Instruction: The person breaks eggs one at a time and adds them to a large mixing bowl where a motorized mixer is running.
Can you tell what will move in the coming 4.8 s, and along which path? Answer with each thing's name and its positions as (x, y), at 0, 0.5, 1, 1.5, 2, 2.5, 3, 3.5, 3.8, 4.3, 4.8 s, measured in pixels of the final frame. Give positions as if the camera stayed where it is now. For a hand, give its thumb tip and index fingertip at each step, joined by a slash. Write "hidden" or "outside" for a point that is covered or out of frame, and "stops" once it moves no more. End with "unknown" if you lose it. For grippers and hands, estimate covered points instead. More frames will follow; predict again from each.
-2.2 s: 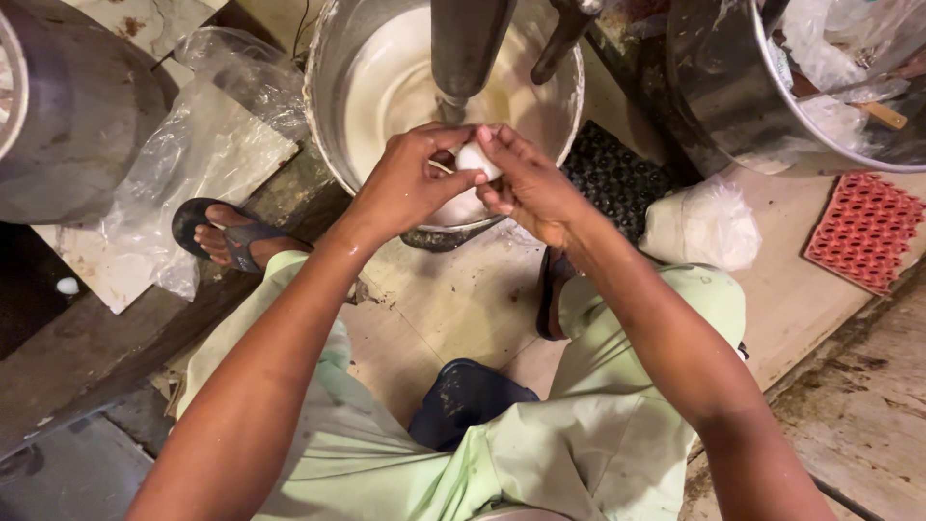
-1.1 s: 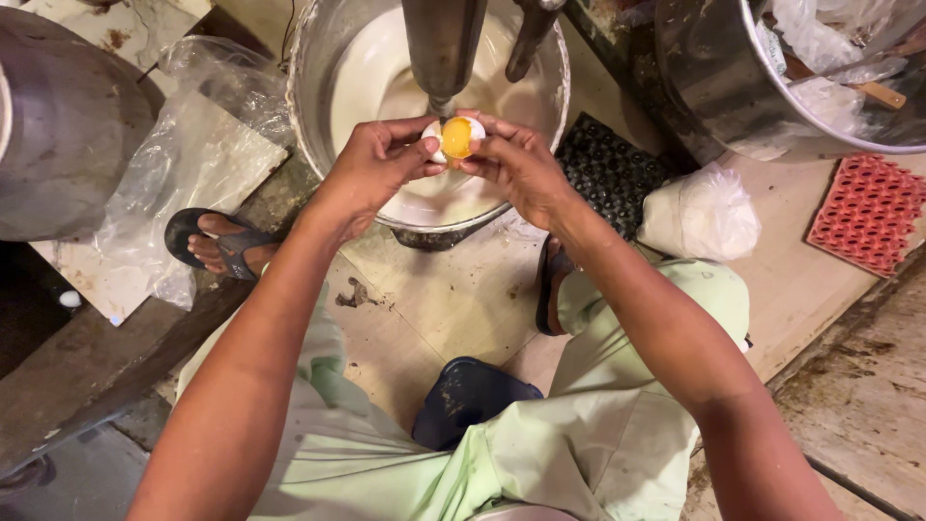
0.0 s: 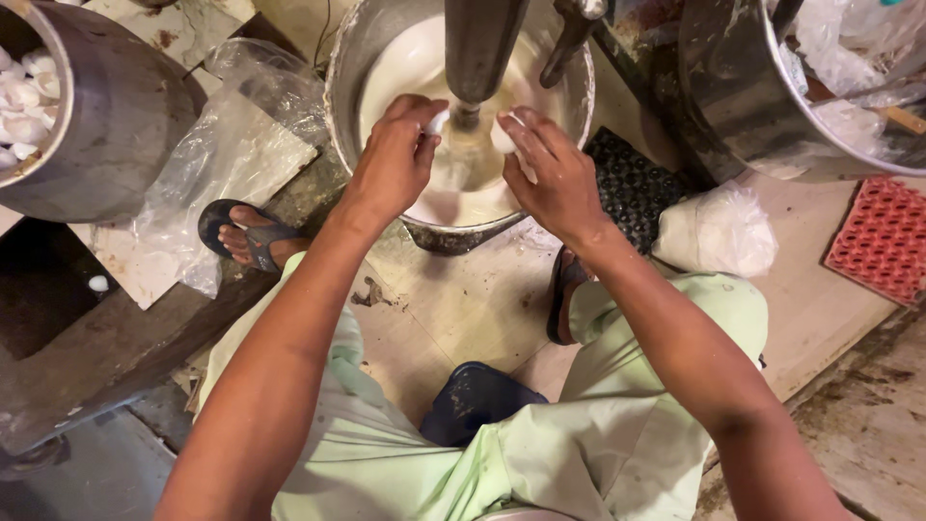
white egg: (505, 133) (467, 138) hidden hidden hidden hidden hidden hidden hidden hidden hidden
white egg: hidden hidden hidden hidden (682, 330) (677, 319) (602, 164) (519, 154) (486, 150) (479, 147) (454, 119)
left hand: (433, 138)/(447, 105) (473, 154)/(473, 113) unknown
right hand: (510, 159)/(500, 116) (479, 160)/(476, 109) (514, 150)/(518, 105) (806, 159)/(807, 139) (675, 322)/(694, 315) (679, 313)/(684, 301) (599, 184)/(601, 150) (519, 142)/(513, 136) (499, 146)/(477, 131) (502, 136)/(480, 129) (506, 141)/(499, 113)

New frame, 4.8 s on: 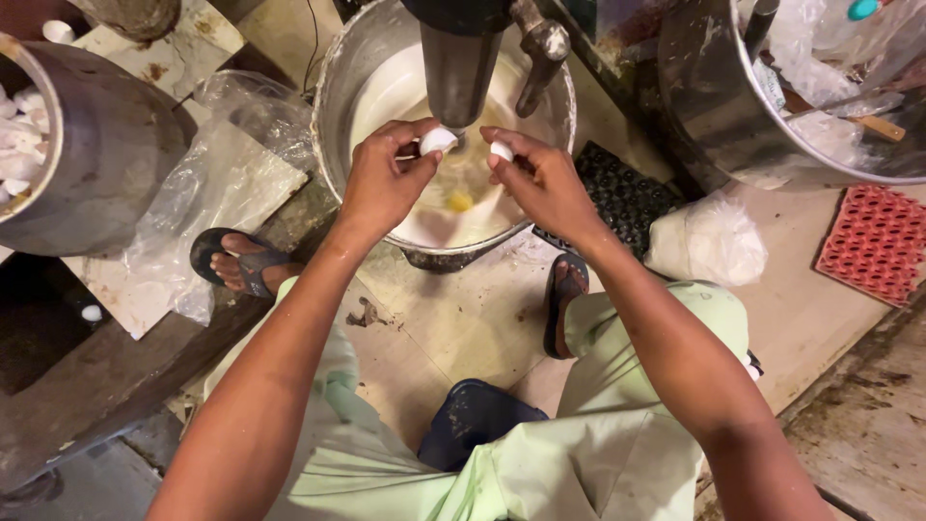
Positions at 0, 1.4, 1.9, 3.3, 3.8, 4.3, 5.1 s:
white egg: (438, 140) (445, 162) (468, 165) hidden hidden hidden hidden
left hand: (440, 153)/(441, 122) (442, 175)/(438, 144) (445, 163)/(452, 159) (385, 221)/(381, 166) (410, 229)/(413, 175) (413, 241)/(418, 187) (393, 242)/(392, 194)
right hand: (491, 161)/(483, 133) (490, 181)/(487, 143) (475, 181)/(472, 133) (719, 96)/(867, 85) (664, 84)/(809, 40) (758, 94)/outside (675, 315)/(708, 317)

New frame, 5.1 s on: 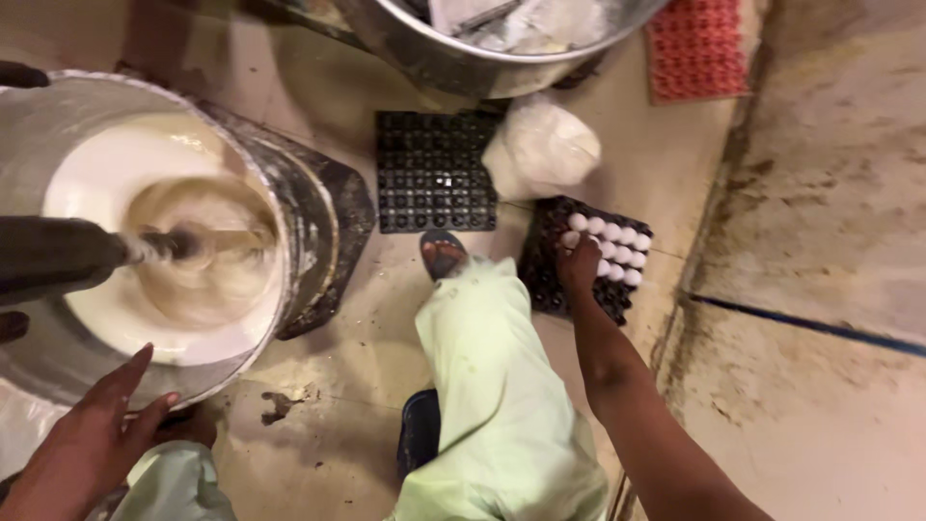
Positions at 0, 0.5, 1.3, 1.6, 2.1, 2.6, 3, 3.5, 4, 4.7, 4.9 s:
white egg: (570, 240) (552, 207) (479, 77) (219, 289) (214, 256) (192, 275) (174, 290) (151, 310) (129, 321) (143, 306) (135, 315)
left hand: (168, 404)/(142, 350) (171, 392)/(145, 342) (169, 407)/(140, 346) (148, 416)/(109, 354) (196, 413)/(167, 347) (195, 409)/(169, 344) (189, 402)/(160, 339) (142, 352)/(107, 296) (120, 337)/(113, 299) (106, 336)/(115, 299) (91, 343)/(103, 303)
right hand: (555, 240)/(586, 224) (565, 227)/(606, 227) (508, 92)/(483, 64) (201, 280)/(180, 277) (188, 237)/(183, 233) (238, 316)/(230, 296) (235, 304)/(228, 278) (138, 273)/(151, 285) (132, 338)/(122, 294) (171, 300)/(157, 289) (170, 300)/(154, 287)

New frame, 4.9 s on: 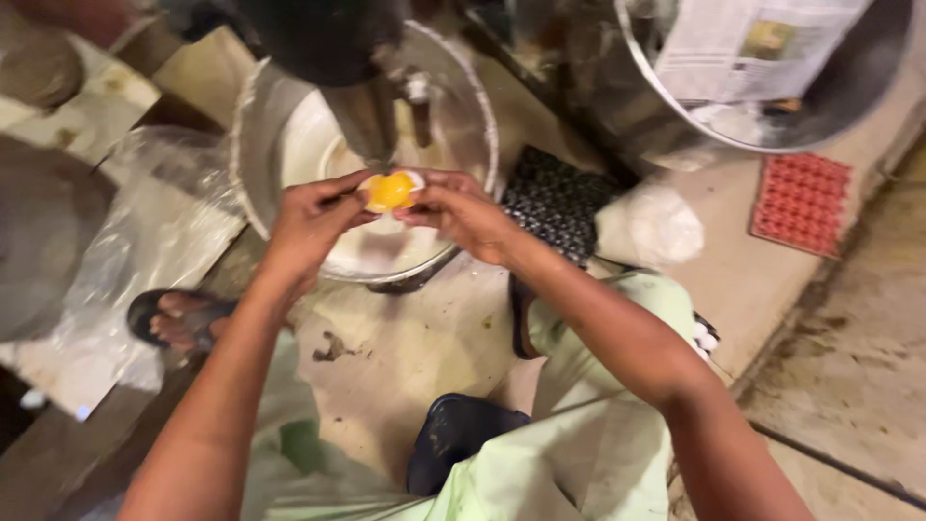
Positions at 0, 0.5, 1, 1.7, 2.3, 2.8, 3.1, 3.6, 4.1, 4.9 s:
white egg: (391, 190) (431, 168) (438, 167) (402, 184) (43, 139) hidden hidden hidden hidden hidden
white egg: hidden hidden hidden hidden hidden hidden hidden (642, 327) (680, 282) hidden
left hand: (367, 192)/(375, 171) (344, 181)/(343, 147) (357, 184)/(368, 152) (384, 190)/(395, 172) (27, 145)/(23, 127) (295, 284)/(284, 212) (336, 280)/(326, 215) (339, 283)/(329, 224) (368, 263)/(365, 199) (370, 277)/(371, 208)
right hand: (421, 191)/(403, 178) (441, 187)/(431, 145) (427, 188)/(430, 141) (409, 199)/(408, 156) (442, 185)/(437, 147) (621, 169)/(618, 129) (660, 274)/(667, 273) (640, 326)/(649, 318) (670, 281)/(680, 266) (437, 236)/(435, 209)

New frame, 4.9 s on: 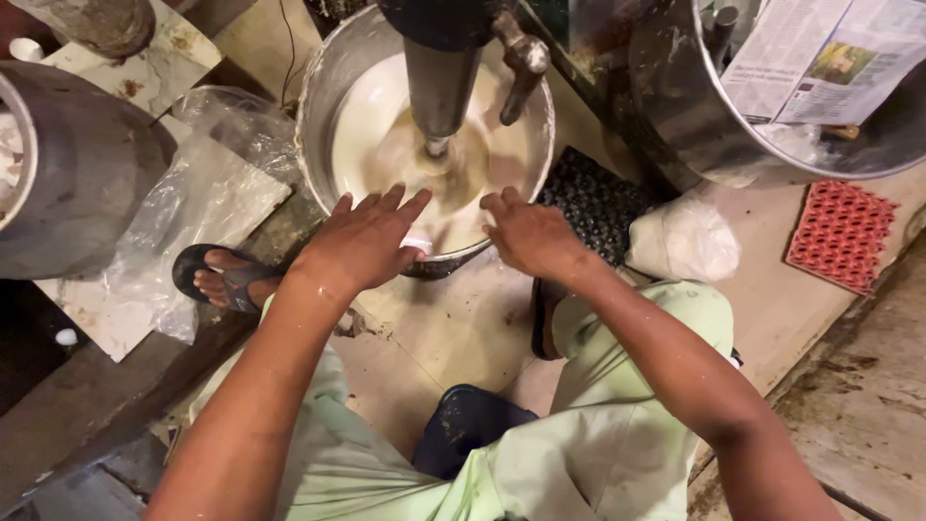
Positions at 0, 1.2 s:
left hand: (417, 258)/(425, 191) (455, 187)/(456, 158)
right hand: (485, 225)/(485, 198) (461, 196)/(457, 159)

